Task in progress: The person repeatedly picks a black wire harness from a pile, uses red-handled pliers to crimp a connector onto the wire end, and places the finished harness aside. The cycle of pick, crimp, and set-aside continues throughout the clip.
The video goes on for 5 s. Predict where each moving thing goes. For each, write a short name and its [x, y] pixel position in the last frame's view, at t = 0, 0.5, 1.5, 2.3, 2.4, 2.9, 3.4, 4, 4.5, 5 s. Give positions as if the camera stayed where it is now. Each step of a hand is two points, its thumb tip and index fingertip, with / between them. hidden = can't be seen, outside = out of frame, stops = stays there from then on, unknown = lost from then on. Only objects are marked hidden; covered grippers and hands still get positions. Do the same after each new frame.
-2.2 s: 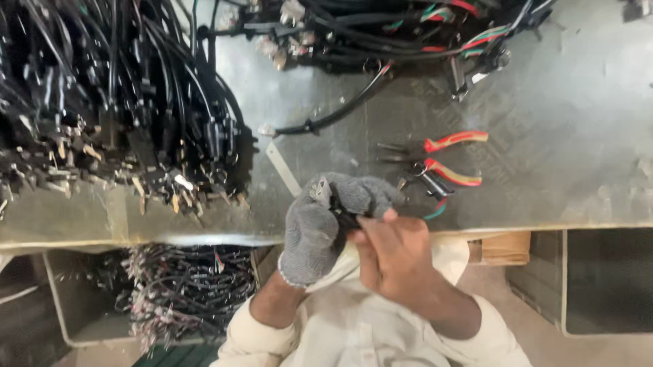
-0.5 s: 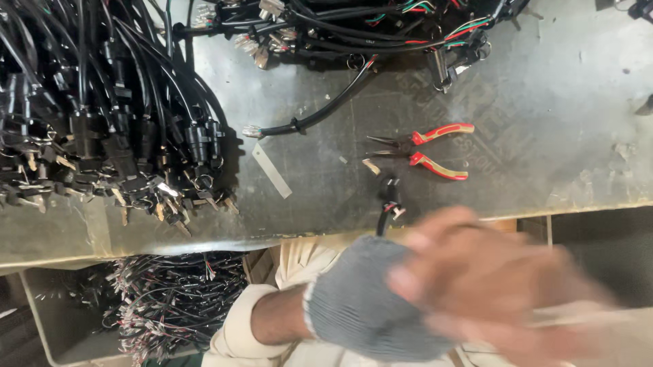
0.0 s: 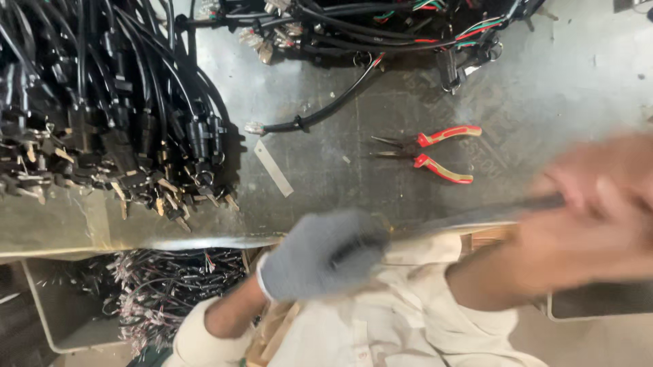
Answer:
red-handled needle-nose pliers: [423, 151] [423, 151] [423, 151] [423, 151] [423, 151] [423, 151] [423, 151] [423, 151] [432, 198] [384, 219]
black wire harness with key switch: [449, 222] [324, 206] [316, 211] [311, 222] [305, 222] [312, 211] [306, 266] [306, 139] [347, 144] [386, 159]
left hand: [378, 261]/[384, 234] [358, 210]/[346, 187] [349, 224]/[330, 207] [364, 237]/[340, 196] [360, 235]/[343, 203] [380, 224]/[379, 200] [363, 273]/[366, 250] [314, 199]/[322, 168] [348, 240]/[355, 217] [363, 255]/[343, 189]
right hand: [617, 233]/[612, 194] [366, 212]/[368, 184] [374, 212]/[373, 192] [363, 232]/[367, 206] [363, 233]/[367, 207] [390, 223]/[377, 224] [366, 268]/[358, 261] [358, 214]/[398, 151] [387, 210]/[396, 184] [363, 214]/[385, 203]

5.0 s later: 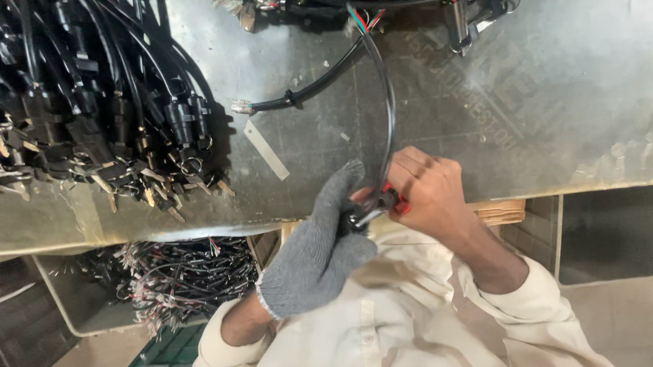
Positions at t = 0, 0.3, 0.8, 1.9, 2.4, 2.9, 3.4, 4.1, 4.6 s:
red-handled needle-nose pliers: [390, 200] [384, 197] [392, 206] [379, 162] [422, 106] stops
black wire harness with key switch: [391, 133] [336, 106] [409, 129] [333, 98] outside stops
black wire harness with key switch: hidden hidden hidden hidden hidden [513, 184] [355, 197] [486, 262] [271, 174]
left hand: [368, 239]/[343, 168] [368, 225]/[339, 172] [350, 220]/[342, 183] [320, 187]/[291, 144] [328, 169]/[313, 134] [385, 176]/[400, 172] [324, 194]/[355, 186] [438, 283]/[444, 258] [356, 174]/[347, 154]
right hand: [366, 194]/[390, 181] [374, 201]/[380, 177] [382, 205]/[395, 196] [367, 169]/[387, 139] outside [516, 207]/[472, 207] [359, 209]/[364, 203] outside/[649, 253] [371, 194]/[374, 168]

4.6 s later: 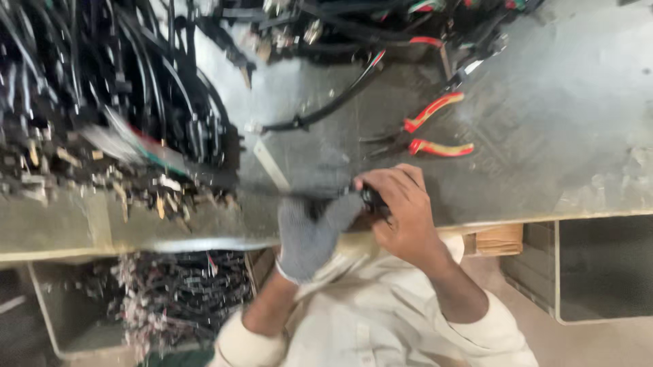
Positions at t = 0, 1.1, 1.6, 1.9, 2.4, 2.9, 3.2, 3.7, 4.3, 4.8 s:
red-handled needle-nose pliers: [415, 135] [415, 135] [415, 135] [415, 135] [415, 135] [400, 202] [391, 219] [387, 224] [385, 237] [389, 236]
black wire harness with key switch: [276, 192] [311, 167] [306, 176] [277, 187] [334, 123] [417, 176] [414, 185] [387, 149] [417, 150] [420, 204]
left hand: [354, 194]/[347, 176] [368, 217]/[365, 190] [375, 236]/[382, 202] [380, 243]/[375, 239] [326, 209]/[330, 183] [353, 230]/[367, 192] [353, 234]/[355, 183] [372, 249]/[346, 197] [342, 237]/[347, 199] [365, 282]/[366, 217]
right hand: [369, 216]/[371, 191] [377, 218]/[371, 203] [376, 231]/[381, 230] [369, 242]/[367, 216] [395, 173]/[415, 116] [396, 217]/[390, 197] [369, 211]/[390, 202] [374, 233]/[383, 213] [357, 246]/[379, 222] [362, 245]/[371, 224]

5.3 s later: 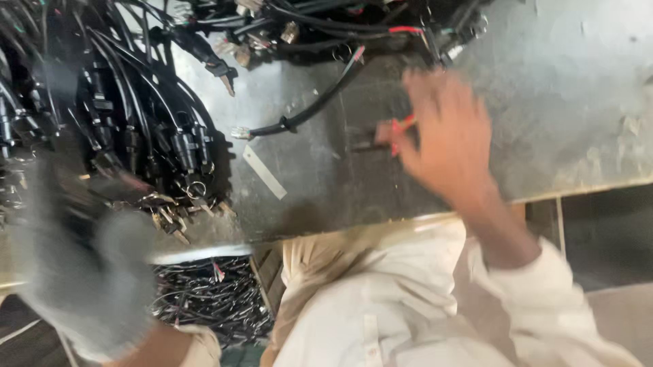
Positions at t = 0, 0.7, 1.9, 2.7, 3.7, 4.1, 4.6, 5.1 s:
black wire harness with key switch: [383, 31] [353, 179] [347, 230] [413, 248] [284, 215] [283, 199] [298, 201] [282, 252]
left hand: [153, 208]/[74, 168] [384, 234]/[377, 201] [266, 178]/[302, 161] [435, 278]/[437, 261] [338, 221]/[319, 195] [355, 218]/[330, 182] [367, 222]/[370, 198] [373, 254]/[370, 232]
right hand: [380, 138]/[410, 81] [399, 201]/[389, 163] [349, 239]/[356, 221] [431, 310]/[436, 305] [366, 208]/[360, 183] [377, 219]/[364, 188] [374, 219]/[360, 209] [364, 254]/[346, 239]

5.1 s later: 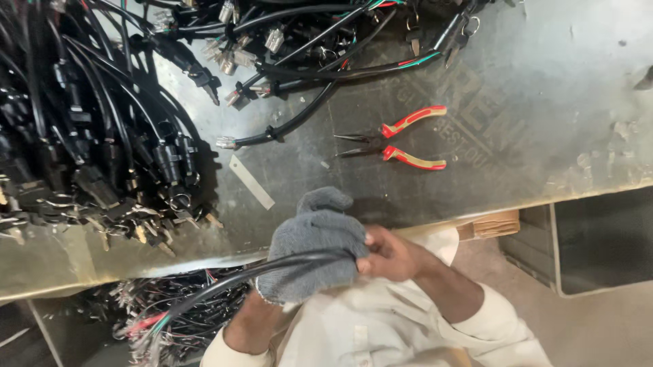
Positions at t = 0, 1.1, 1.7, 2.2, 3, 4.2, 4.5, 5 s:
red-handled needle-nose pliers: [391, 142] [387, 211] [368, 208] [369, 211] [379, 225] [393, 140] stops
black wire harness with key switch: [270, 266] [368, 146] [346, 145] [343, 144] [378, 144] hidden hidden hidden
black wire harness with key switch: [377, 70] [377, 70] [377, 70] [377, 70] [377, 70] [388, 63] [444, 157] [338, 236]
left hand: [362, 270]/[358, 248] [332, 243]/[346, 209] [346, 248]/[306, 186] [360, 247]/[322, 195] [348, 238]/[329, 200] [245, 203]/[200, 160] [395, 208]/[386, 195] [311, 211]/[331, 180]
right hand: [355, 265]/[337, 249] [369, 217]/[368, 205] [358, 219]/[362, 198] [357, 219]/[361, 191] [368, 228]/[379, 214] [376, 72]/[382, 55] [444, 185]/[425, 181] [349, 253]/[355, 238]

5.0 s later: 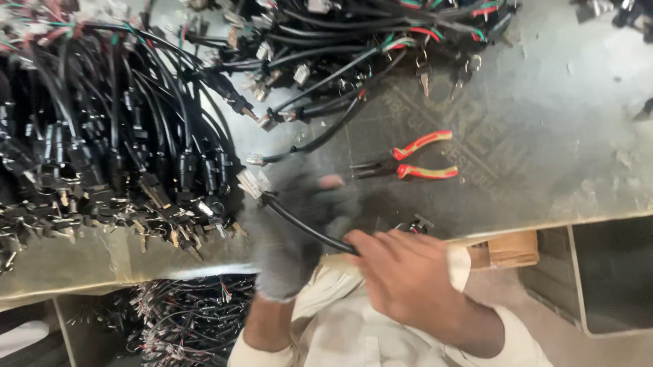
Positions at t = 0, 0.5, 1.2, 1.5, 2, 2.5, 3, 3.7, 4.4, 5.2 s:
red-handled needle-nose pliers: [403, 162] [403, 162] [403, 162] [403, 162] [403, 162] [403, 162] [403, 162] [403, 162] [441, 188] [384, 210]
black wire harness with key switch: [352, 248] [409, 249] [335, 167] [310, 242] [286, 298] [289, 245] [294, 210] [333, 141] [367, 137] [387, 134]
left hand: [330, 219]/[348, 194] [437, 265]/[449, 252] [327, 251]/[346, 227] [359, 246]/[348, 220] [367, 281]/[348, 266] [366, 270]/[355, 245] [374, 287]/[377, 247] [356, 227]/[356, 185] [316, 222]/[333, 203] [368, 238]/[341, 183]
right hand: [362, 263]/[367, 249] [516, 280]/[441, 274] [362, 238]/[358, 203] [378, 249]/[374, 219] [390, 252]/[377, 231] [381, 266]/[373, 244] [381, 263]/[372, 250] [372, 207]/[369, 195] [403, 189]/[400, 178] [376, 227]/[382, 196]

